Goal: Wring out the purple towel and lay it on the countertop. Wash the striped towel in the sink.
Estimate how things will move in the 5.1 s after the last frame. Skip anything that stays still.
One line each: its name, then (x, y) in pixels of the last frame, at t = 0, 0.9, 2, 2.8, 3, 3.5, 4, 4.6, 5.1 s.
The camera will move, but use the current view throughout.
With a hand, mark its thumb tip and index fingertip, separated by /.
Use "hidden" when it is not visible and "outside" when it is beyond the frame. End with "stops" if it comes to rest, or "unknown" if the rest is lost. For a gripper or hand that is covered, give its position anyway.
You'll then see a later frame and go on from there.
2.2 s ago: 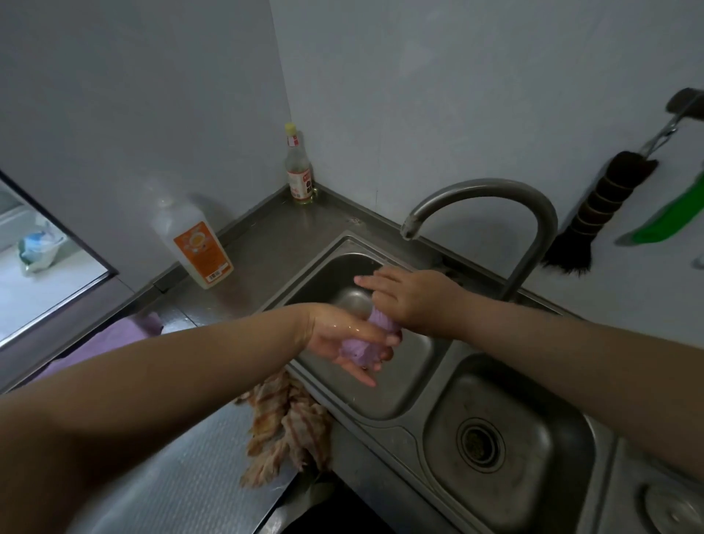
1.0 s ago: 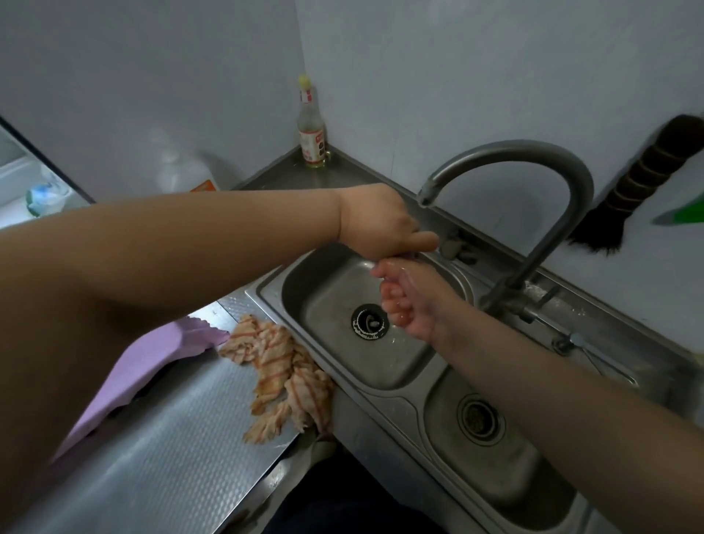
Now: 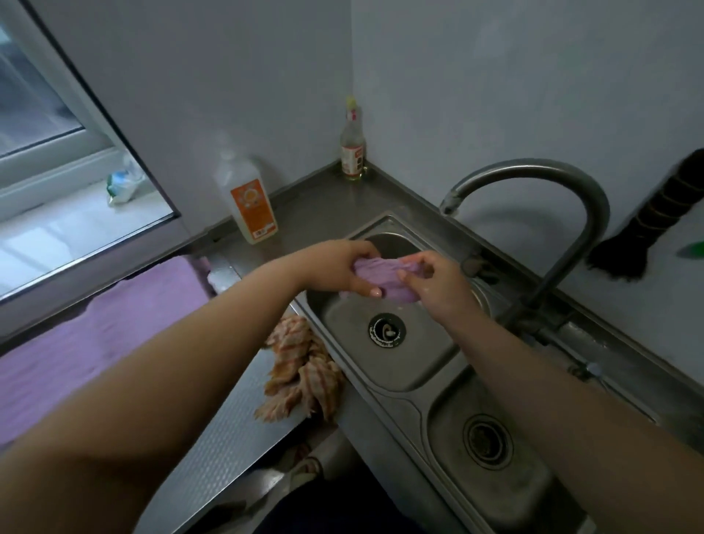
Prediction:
purple towel: (389, 277) (196, 305) (139, 336) (129, 307) (147, 333) (160, 339) (153, 336) (136, 333) (136, 333)
orange striped towel: (289, 344) (289, 344) (289, 344) (289, 344) (289, 344) (289, 344) (289, 344) (281, 334) (297, 320)
left hand: (382, 291)/(382, 264) outside outside outside outside outside (90, 390)/(94, 384) (181, 371)/(184, 371) (282, 319)/(279, 315)
right hand: (400, 271)/(399, 262) (173, 352)/(185, 351) (122, 284)/(152, 296) (147, 256)/(163, 263) (193, 294)/(194, 295) (214, 318)/(230, 316) (206, 297)/(217, 291) (283, 327)/(293, 325) (301, 282)/(304, 282)

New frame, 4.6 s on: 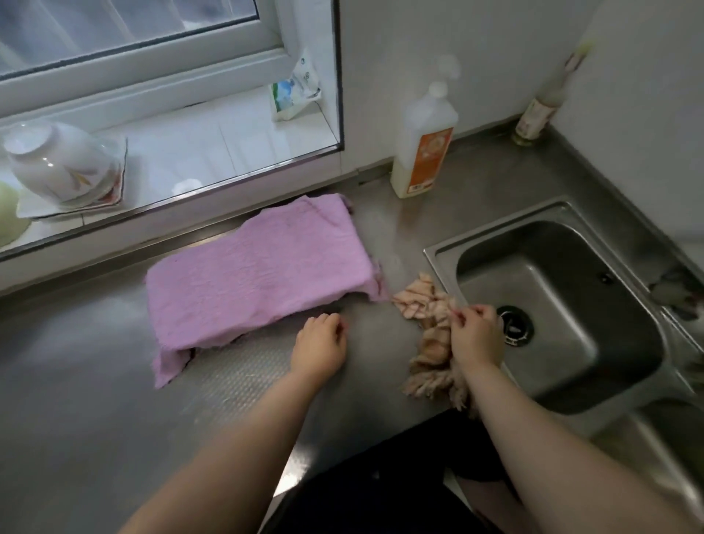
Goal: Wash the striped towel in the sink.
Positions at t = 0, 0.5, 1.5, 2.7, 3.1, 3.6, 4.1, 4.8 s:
orange striped towel: (433, 313) (477, 316) (640, 282) (672, 291) (653, 295) (621, 296) (614, 318) (624, 305)
left hand: (342, 329)/(342, 329) (495, 319)/(501, 316) outside outside outside outside/(700, 268) outside outside
right hand: (453, 312)/(457, 311) (538, 286)/(533, 284) outside outside outside outside outside/(703, 256) outside

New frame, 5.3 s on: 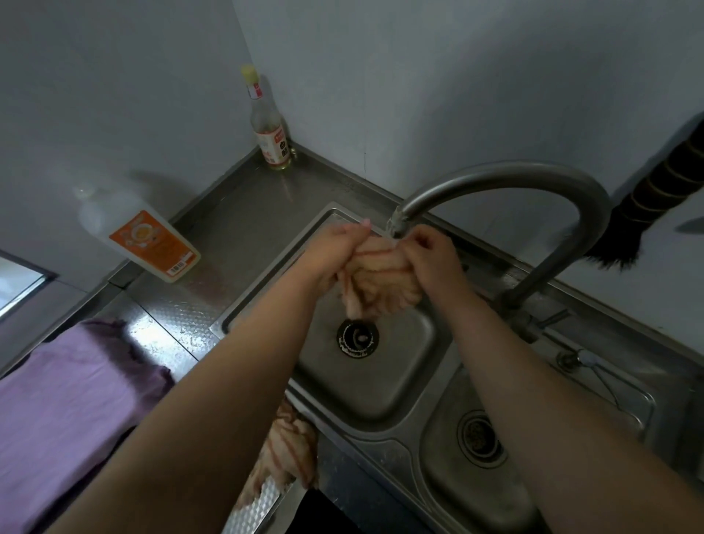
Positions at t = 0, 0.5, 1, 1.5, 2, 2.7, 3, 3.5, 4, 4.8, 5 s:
orange striped towel: (380, 280) (400, 312) (393, 280) (394, 318) (399, 304) (393, 266) (377, 293) (380, 262) (404, 305) (378, 269) (380, 265)
left hand: (372, 220)/(379, 243) (404, 241)/(419, 258) (384, 233)/(393, 263) (379, 232)/(397, 250) (384, 221)/(398, 234) (362, 231)/(363, 240) (395, 229)/(394, 253) (379, 210)/(392, 222) (406, 235)/(410, 250) (369, 213)/(372, 226) (356, 205)/(367, 216)
right hand: (392, 234)/(390, 251) (404, 221)/(400, 249) (399, 238)/(387, 254) (385, 232)/(375, 261) (391, 220)/(384, 251) (422, 220)/(417, 242) (378, 250)/(365, 239) (394, 253)/(379, 260) (415, 228)/(399, 249) (381, 276)/(382, 282) (384, 298)/(386, 297)

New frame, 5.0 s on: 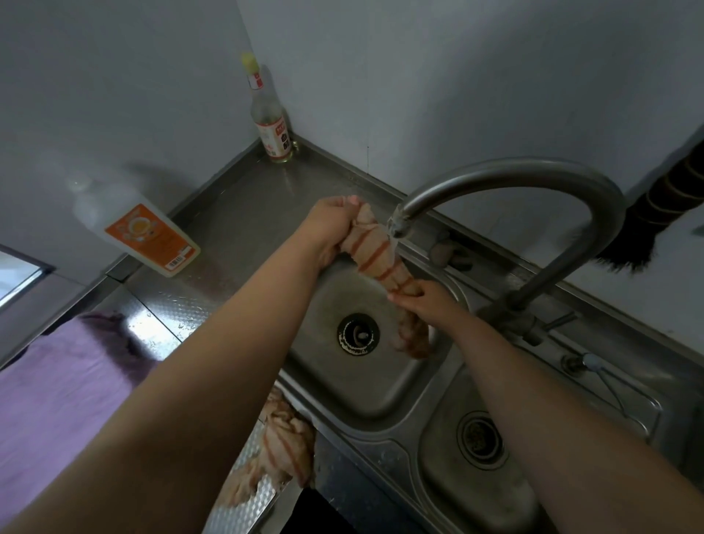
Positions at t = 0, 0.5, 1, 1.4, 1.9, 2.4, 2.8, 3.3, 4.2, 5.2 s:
orange striped towel: (381, 264) (375, 263) (389, 293) (393, 286) (368, 267) (379, 269) (381, 253) (387, 271) (366, 263) (368, 291)
left hand: (357, 201)/(367, 213) (373, 270)/(386, 276) (379, 244)/(397, 257) (385, 245)/(400, 276) (310, 232)/(332, 247) (362, 244)/(350, 248) (389, 247)/(399, 254) (386, 261)/(399, 269) (330, 229)/(336, 222) (371, 239)/(379, 257)
right hand: (384, 298)/(387, 296) (389, 244)/(379, 234) (376, 241)/(358, 242) (385, 220)/(384, 234) (396, 240)/(383, 265) (415, 264)/(408, 265) (369, 248)/(366, 228) (400, 213)/(386, 229) (407, 271)/(399, 267) (367, 235)/(368, 268)

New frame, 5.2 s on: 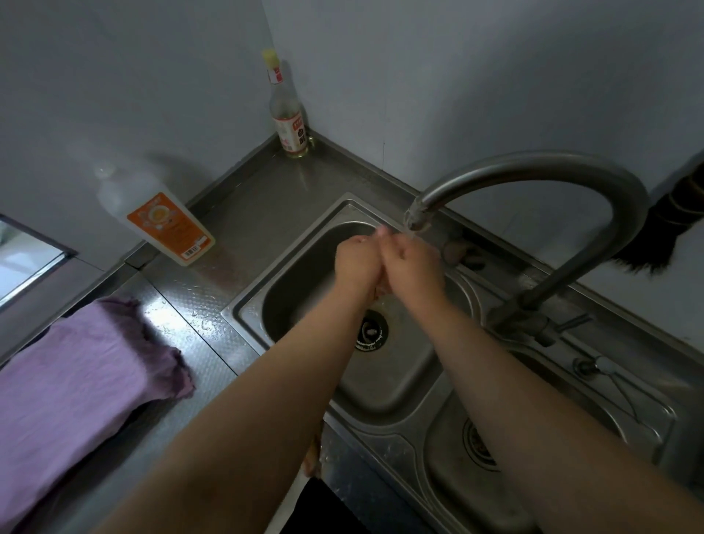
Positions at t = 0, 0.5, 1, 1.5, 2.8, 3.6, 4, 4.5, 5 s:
orange striped towel: (382, 284) (392, 280) (398, 276) (385, 262) (394, 274) (389, 284) (404, 278) (395, 275) (372, 281)
left hand: (386, 233)/(393, 251) (395, 227)/(409, 247) (399, 221)/(423, 260) (376, 246)/(368, 210) (372, 241)/(393, 258) (394, 260)/(397, 257) (393, 249)/(407, 271) (397, 258)/(387, 255) (371, 234)/(392, 239)
right hand: (383, 228)/(382, 261) (399, 222)/(391, 252) (399, 213)/(399, 240) (407, 292)/(383, 256) (421, 214)/(413, 225) (420, 304)/(411, 301) (439, 236)/(420, 246) (425, 233)/(413, 253) (365, 237)/(356, 218)

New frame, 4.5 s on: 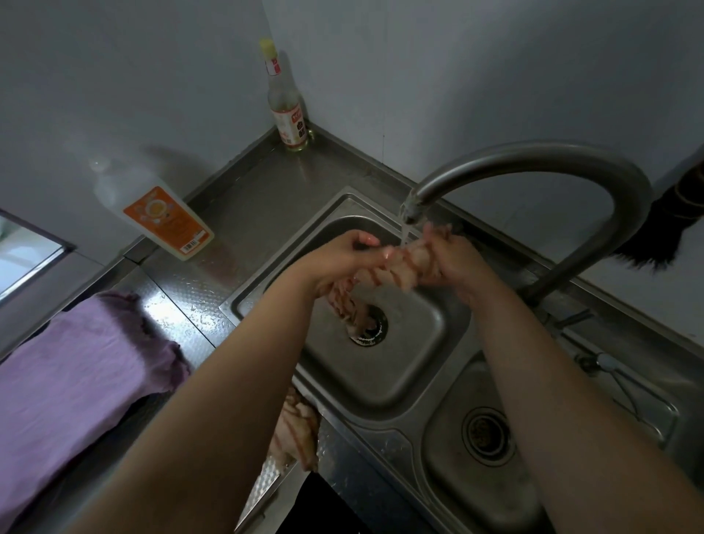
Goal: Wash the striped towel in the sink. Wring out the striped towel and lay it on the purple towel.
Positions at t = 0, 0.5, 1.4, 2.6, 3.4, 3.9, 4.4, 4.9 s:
orange striped towel: (391, 270) (368, 275) (368, 291) (381, 262) (386, 262) (408, 296) (412, 292) (375, 300)
left hand: (392, 252)/(383, 249) (367, 228)/(388, 233) (376, 236)/(381, 261) (369, 242)/(391, 246) unknown
right hand: (421, 227)/(410, 247) (360, 231)/(351, 212) (389, 213)/(385, 238) (373, 249)/(369, 228) (401, 204)/(394, 215) (522, 331)/(559, 334) (407, 305)/(450, 262) (388, 320)/(409, 315)

